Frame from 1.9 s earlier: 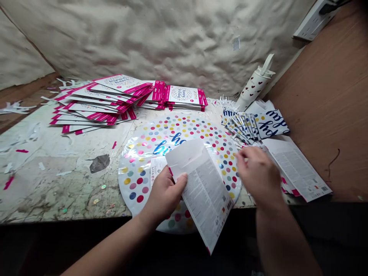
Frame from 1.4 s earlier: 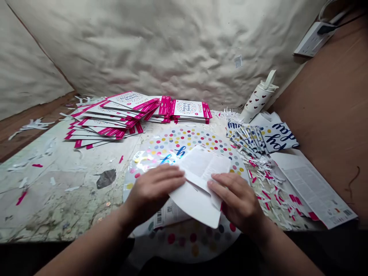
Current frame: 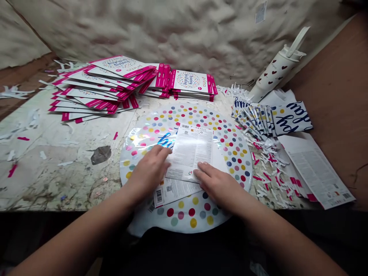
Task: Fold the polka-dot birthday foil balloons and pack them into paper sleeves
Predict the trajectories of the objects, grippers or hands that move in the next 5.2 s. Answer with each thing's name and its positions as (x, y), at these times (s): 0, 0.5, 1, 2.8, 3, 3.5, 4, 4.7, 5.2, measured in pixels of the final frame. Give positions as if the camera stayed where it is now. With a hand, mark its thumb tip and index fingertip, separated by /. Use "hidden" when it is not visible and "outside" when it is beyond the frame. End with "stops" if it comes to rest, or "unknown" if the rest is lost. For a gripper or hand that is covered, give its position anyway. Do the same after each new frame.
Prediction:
white and pink paper sleeve: (175, 191) (175, 191) (175, 191) (175, 191) (175, 191) (175, 191) (186, 174) (186, 174) (231, 140)
folded birthday foil balloon: (292, 118) (292, 118) (292, 118) (290, 116) (287, 114) (239, 164) (237, 153) (225, 156) (243, 138)
left hand: (175, 167)/(175, 161) (184, 170)/(182, 173) (179, 166)/(180, 168) (191, 182)/(203, 158) (199, 169)/(201, 158) (235, 153)/(236, 157) (212, 159)/(212, 160) (215, 160)/(213, 161) (216, 137)/(224, 127)
right hand: (205, 181)/(194, 173) (199, 184)/(189, 174) (205, 174)/(209, 182) (296, 119)/(304, 119) (290, 119)/(296, 121) (247, 164)/(242, 148) (242, 152)/(241, 148) (223, 151)/(227, 147) (238, 156)/(235, 142)

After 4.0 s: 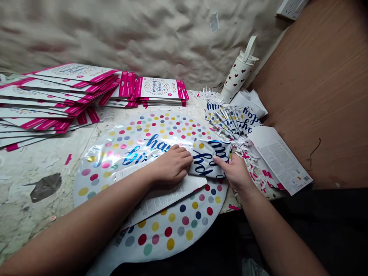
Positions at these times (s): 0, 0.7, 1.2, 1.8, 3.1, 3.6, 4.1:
white and pink paper sleeve: (158, 192) (153, 193) (187, 160) (157, 184) (167, 230) (164, 179) (174, 182)
folded birthday foil balloon: (210, 159) (198, 164) (202, 148) (176, 158) hidden hidden hidden
left hand: (186, 170)/(187, 170) (187, 170)/(185, 172) (172, 152)/(180, 140) unknown
right hand: (215, 157)/(214, 153) (195, 159)/(200, 154) (200, 168)/(198, 153) (181, 193)/(183, 156) (172, 182)/(167, 183) (189, 194)/(186, 164) (191, 215)/(178, 209)

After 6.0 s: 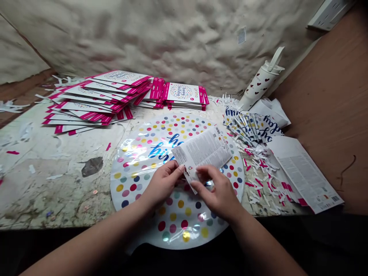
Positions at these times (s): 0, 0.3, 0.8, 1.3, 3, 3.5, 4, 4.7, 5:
white and pink paper sleeve: (202, 154) (201, 157) (237, 151) (185, 86) (182, 91) stops
stack of empty paper sleeves: (305, 173) (305, 173) (305, 173) (305, 173) (305, 173) (305, 153) (353, 152) (224, 137) (164, 148)
left hand: (188, 167)/(187, 172) (187, 164)/(189, 166) (202, 160)/(213, 147) (195, 93)/(190, 94) unknown
right hand: (193, 182)/(193, 173) (205, 170)/(203, 175) (252, 155)/(254, 141) (262, 180)/(257, 174) (290, 168)/(295, 150) (299, 158)/(301, 144) outside (224, 161)/(233, 143) (223, 163)/(221, 159)

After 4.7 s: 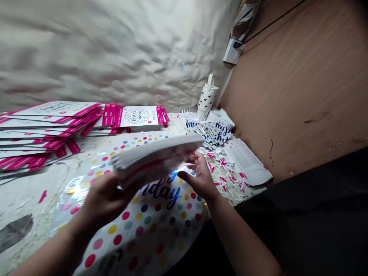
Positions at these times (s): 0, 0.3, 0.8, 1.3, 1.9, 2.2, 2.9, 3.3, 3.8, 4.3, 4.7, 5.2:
stack of empty paper sleeves: (158, 159) (115, 181) (134, 167) (134, 167) (134, 167) (134, 167) (134, 167) (134, 167) (143, 172) (111, 190) stops
white and pink paper sleeve: hidden (115, 176) (135, 166) (135, 166) (135, 166) (135, 166) (133, 193) (131, 192) (90, 248) (97, 262) (149, 224) (156, 202)
folded birthday foil balloon: hidden hidden (219, 133) (219, 133) (220, 132) (208, 131) (173, 155) (162, 157) (141, 199) (142, 207) (151, 175) hidden
left hand: (139, 185)/(143, 176) (120, 192)/(132, 184) (154, 199)/(153, 182) (151, 201)/(151, 180) (199, 150)/(201, 155) (204, 142)/(204, 147) (154, 169)/(158, 168) (159, 171)/(159, 171) (131, 174)/(131, 165) (137, 191)/(131, 197) (151, 164)/(144, 167) (128, 164)/(129, 166)
right hand: (182, 174)/(188, 155) (188, 176)/(186, 172) (191, 165)/(187, 164) (217, 142)/(219, 131) (217, 138)/(218, 134) (207, 147)/(206, 141) (186, 154)/(187, 151) (174, 153)/(176, 152) (168, 164)/(174, 164) (159, 187)/(161, 187) (168, 165)/(163, 163) (173, 178)/(174, 158)

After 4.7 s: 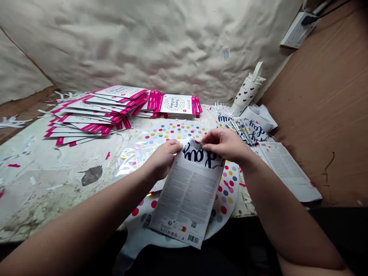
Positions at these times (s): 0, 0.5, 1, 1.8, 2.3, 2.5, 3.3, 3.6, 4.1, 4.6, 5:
white and pink paper sleeve: (185, 198) (195, 180) (198, 188) (203, 203) (192, 158) (209, 128) (183, 170) (185, 163) (181, 166) (183, 162) (177, 159)
left hand: (188, 147)/(181, 148) (171, 142)/(171, 144) (188, 176)/(185, 185) (192, 185)/(188, 197) (186, 175)/(181, 159) (182, 166)/(163, 113) (168, 204)/(178, 198) (174, 190)/(173, 191) (179, 196)/(175, 201) (164, 185)/(165, 188) (167, 175)/(166, 178)
right hand: (202, 151)/(198, 148) (209, 164)/(210, 146) (208, 162)/(204, 163) (206, 178)/(203, 182) (210, 184)/(205, 161) (217, 158)/(217, 143) (198, 204)/(190, 198) (199, 189)/(197, 190) (194, 193)/(194, 194) (196, 190)/(184, 180) (181, 190)/(174, 181)

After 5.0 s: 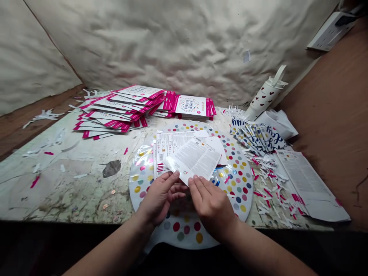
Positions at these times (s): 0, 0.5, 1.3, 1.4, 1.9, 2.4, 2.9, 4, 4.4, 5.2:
white and pink paper sleeve: (194, 159) (197, 159) (153, 97) (150, 76) (150, 90) stops
white and pink paper sleeve: hidden hidden (195, 142) (195, 142) (195, 142) (195, 142) (191, 177) (191, 211) (193, 211) (231, 159)
folded birthday foil balloon: hidden hidden hidden hidden (267, 136) (233, 155) (241, 176) (233, 189) (228, 185) (230, 160)
left hand: (183, 174)/(181, 178) (187, 179)/(184, 188) (154, 107)/(159, 95) (139, 89)/(141, 81) (193, 157)/(194, 143) (224, 158)/(223, 157) (197, 198)/(199, 175) (213, 190)/(212, 188) (215, 190)/(212, 188) (208, 170)/(203, 139)
right hand: (196, 191)/(189, 181) (192, 180)/(194, 183) (242, 145)/(246, 134) (243, 147)/(245, 141) (270, 140)/(272, 134) (230, 166)/(226, 153) (247, 171)/(243, 169) (239, 191)/(235, 184) (230, 174)/(234, 179) (237, 179)/(234, 166)

